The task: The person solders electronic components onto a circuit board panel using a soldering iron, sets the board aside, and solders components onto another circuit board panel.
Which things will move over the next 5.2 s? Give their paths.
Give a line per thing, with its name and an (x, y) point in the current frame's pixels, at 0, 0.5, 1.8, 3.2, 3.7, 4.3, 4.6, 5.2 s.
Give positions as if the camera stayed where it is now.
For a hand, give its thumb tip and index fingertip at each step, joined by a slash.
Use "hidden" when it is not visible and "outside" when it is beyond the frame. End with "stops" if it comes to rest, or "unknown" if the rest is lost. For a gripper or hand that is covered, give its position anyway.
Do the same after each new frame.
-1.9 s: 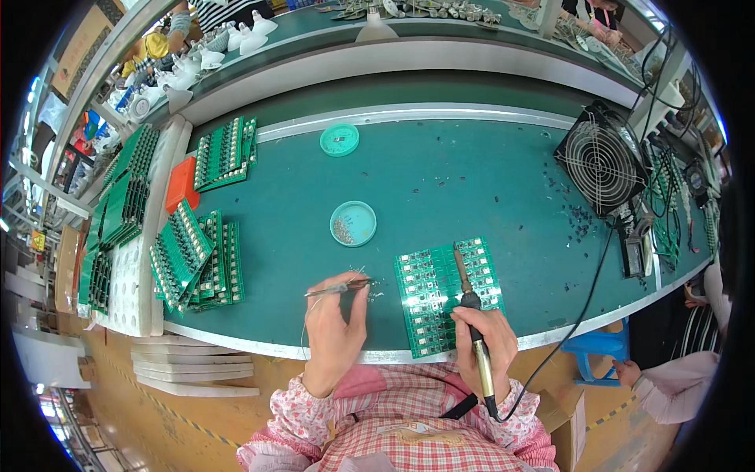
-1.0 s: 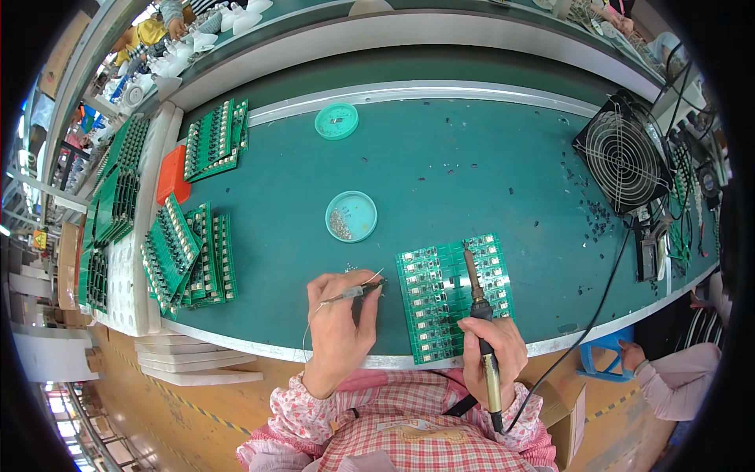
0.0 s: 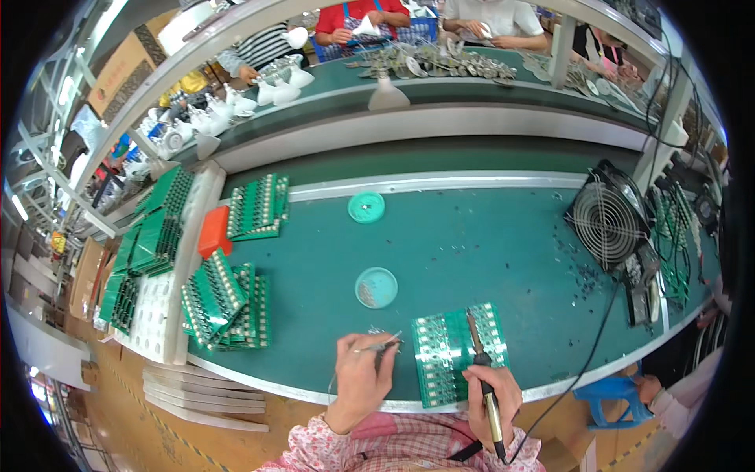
soldering iron: (485, 378) (503, 373) (490, 399) (483, 390) (478, 397) (494, 390) (463, 389) (441, 365)
metal tweezers: (377, 347) (386, 356) (399, 365) (403, 367) (406, 368) (404, 365) (389, 361) hidden
thin solder wire: (356, 352) (367, 359) (375, 370) (375, 371) (377, 373) (377, 370) hidden hidden
green circuit board panel: (460, 353) (460, 353) (460, 353) (460, 353) (460, 353) (460, 353) (450, 341) (453, 332)
left hand: (389, 348)/(392, 343) (407, 360)/(407, 351) (411, 365)/(414, 353) (414, 365)/(416, 353) (414, 365)/(417, 355) (411, 363)/(416, 353) (405, 363)/(407, 356) (402, 373)/(412, 364)
right hand: (471, 378)/(474, 368) (483, 374)/(490, 363) (475, 400)/(479, 390) (468, 390)/(469, 383) (457, 399)/(459, 390) (474, 391)/(476, 382) (442, 383)/(458, 350) (427, 379)/(431, 358)

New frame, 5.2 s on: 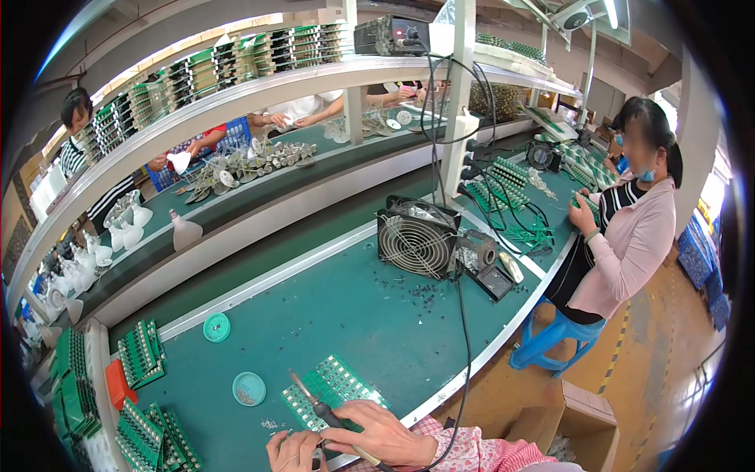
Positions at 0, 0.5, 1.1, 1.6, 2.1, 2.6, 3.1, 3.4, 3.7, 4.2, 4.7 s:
soldering iron: (336, 427) (339, 425) (368, 397) (376, 400) (377, 398) (376, 399) (380, 397) (384, 408) (388, 410) (397, 419) (391, 434)
metal tweezers: hidden hidden (296, 455) (271, 436) (275, 439) (276, 436) (283, 438) (296, 438) (303, 441) (306, 441) hidden
thin solder wire: hidden hidden hidden (259, 446) (262, 450) (263, 448) (269, 447) (279, 448) (286, 450) (288, 452) hidden
left hand: (314, 447)/(315, 437) (305, 465)/(306, 455) (306, 458)/(300, 451) (285, 434)/(281, 427) (288, 435)/(286, 429) (288, 432)/(286, 428) (298, 434)/(294, 426) (311, 433)/(311, 429) stops
right hand: (335, 442)/(323, 426) (340, 449)/(334, 436) (362, 424)/(352, 401) (373, 417)/(358, 400) (372, 417)/(359, 400) (371, 418)/(358, 402) (372, 417)/(361, 398) (377, 416)/(370, 400) (381, 412)/(378, 405) (383, 426)/(389, 413) (378, 442)/(383, 427)

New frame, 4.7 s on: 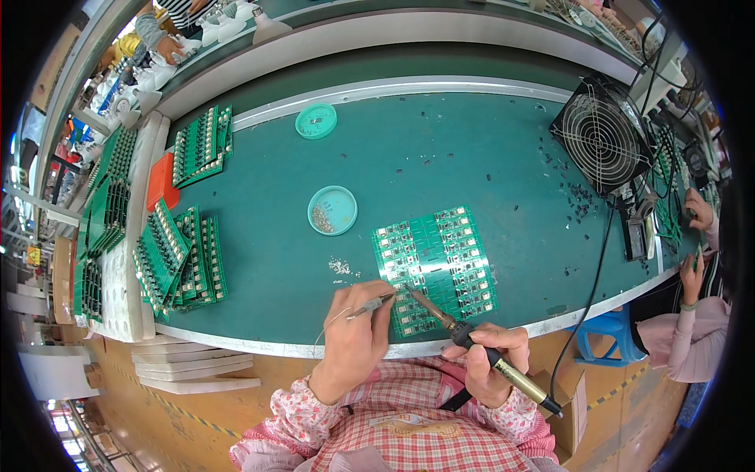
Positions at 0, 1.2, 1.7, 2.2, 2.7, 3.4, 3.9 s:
soldering iron: (480, 348) (466, 345) (457, 346) (470, 346) (471, 339) (478, 346) (470, 287)
metal tweezers: hidden (378, 307) (377, 306) (377, 306) (377, 307) (376, 307) (324, 299)
thin solder wire: hidden (347, 313) (347, 313) (347, 311) (348, 312) (345, 314) (301, 311)
right hand: (460, 349)/(477, 334) (446, 336)/(457, 330) (442, 335)/(455, 330) (442, 339)/(460, 330) (446, 331)/(459, 322) (449, 335)/(465, 322) (444, 311)/(458, 271)

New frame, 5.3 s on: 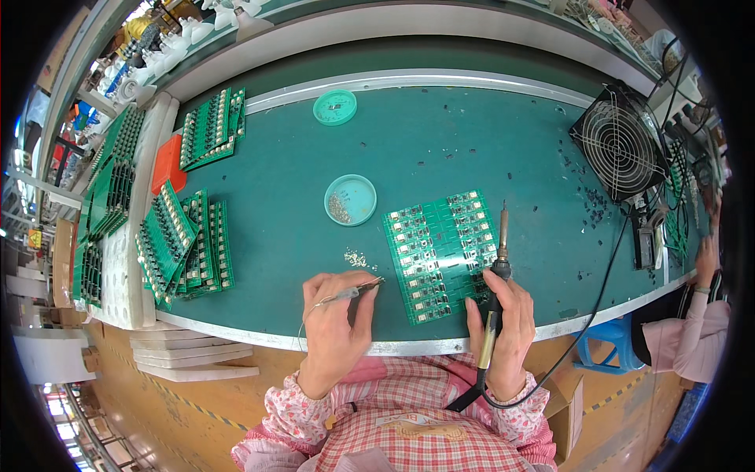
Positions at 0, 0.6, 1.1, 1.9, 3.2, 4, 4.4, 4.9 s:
soldering iron: (497, 291) (498, 293) (498, 297) (495, 350) (481, 339) (492, 347) (479, 314) (446, 326)
metal tweezers: (349, 293) (353, 296) (378, 301) (383, 301) (388, 303) (387, 304) (382, 318) (397, 362)
thin solder wire: (323, 301) (328, 302) (351, 306) (356, 308) (359, 309) (358, 310) (348, 322) (352, 349)
left hand: (368, 291)/(370, 284) (374, 294)/(376, 286) (396, 301)/(400, 290) (397, 299)/(402, 286) (399, 300)/(404, 289) (401, 300)/(404, 287) (397, 312)/(401, 298) (390, 359)/(406, 336)
right hand: (470, 304)/(489, 274) (472, 304)/(490, 275) (474, 304)/(492, 279) (474, 351)/(480, 337) (461, 333)/(467, 325) (468, 340)/(476, 329) (453, 327)/(456, 309) (421, 346)/(426, 334)

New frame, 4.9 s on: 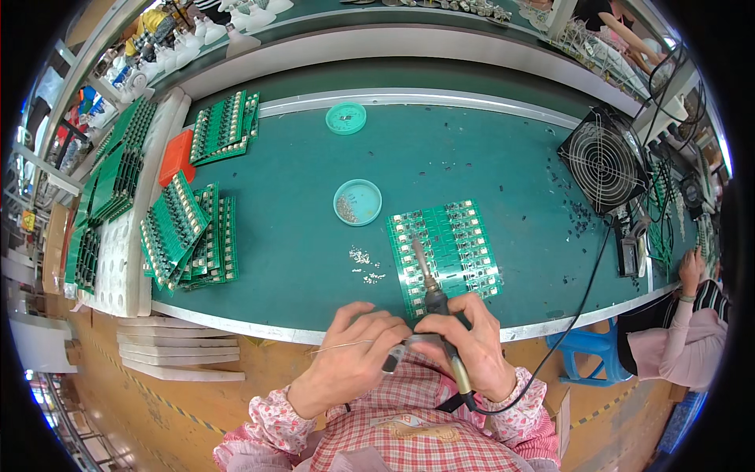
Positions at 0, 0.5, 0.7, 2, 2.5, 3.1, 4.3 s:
soldering iron: (442, 321) (441, 324) (469, 297) (507, 302) (506, 305) (511, 311) (502, 344)
metal tweezers: (395, 356) (385, 357) (352, 334) (327, 274) (327, 278) (374, 303) (381, 309)
thin solder wire: (352, 343) (344, 340) (327, 323) (312, 277) (311, 281) (360, 306) (365, 311)
left hand: (387, 355)/(405, 331) (377, 350)/(392, 327) (361, 331)/(368, 317) (348, 279)/(348, 271) (351, 283)/(351, 276) (396, 303)/(394, 297) (397, 306)/(401, 296)
right hand: (418, 341)/(424, 328) (418, 341)/(423, 328) (435, 322)/(443, 306) (484, 304)/(487, 295) (485, 306)/(488, 296) (487, 306)/(498, 297) (488, 348)/(503, 334)

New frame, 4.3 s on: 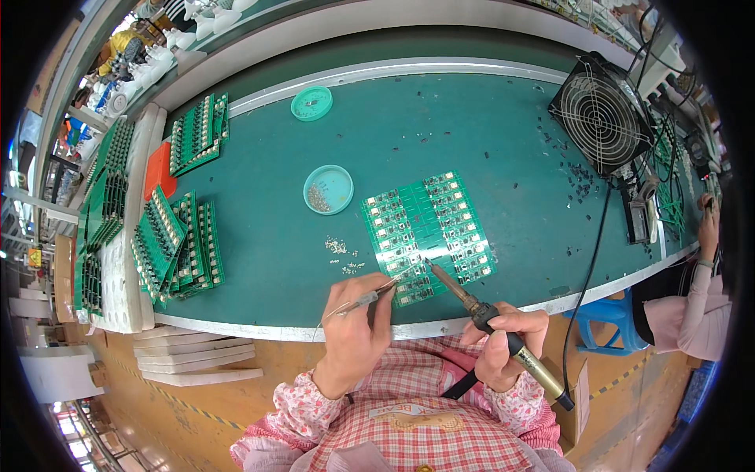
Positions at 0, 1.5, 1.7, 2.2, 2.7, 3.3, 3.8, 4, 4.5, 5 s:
soldering iron: (497, 330) (459, 339) (483, 336) (466, 274) (478, 272) (477, 273) (481, 278) (486, 280) (493, 304) (501, 330)
metal tweezers: (366, 299) (374, 297) (375, 297) (328, 295) (306, 274) (309, 273) (312, 282) (353, 295) (366, 295) (369, 295)
thin solder wire: (349, 302) (349, 305) (350, 304) (313, 301) (291, 284) (293, 282) (299, 287) (335, 300) (345, 301) (347, 301)
left hand: (383, 293)/(386, 283) (389, 294)/(389, 282) (390, 295)/(391, 282) (355, 288)/(352, 280) (325, 273)/(321, 266) (330, 272)/(327, 264) (338, 278)/(336, 274) (373, 292)/(373, 288) (384, 292)/(384, 283) (385, 292)/(386, 281)
right hand: (482, 335)/(498, 319) (436, 328)/(445, 323) (453, 325)/(463, 320) (444, 291)/(448, 254) (454, 285)/(460, 253) (455, 285)/(460, 255) (458, 286)/(465, 259) (462, 287)/(470, 262) unknown

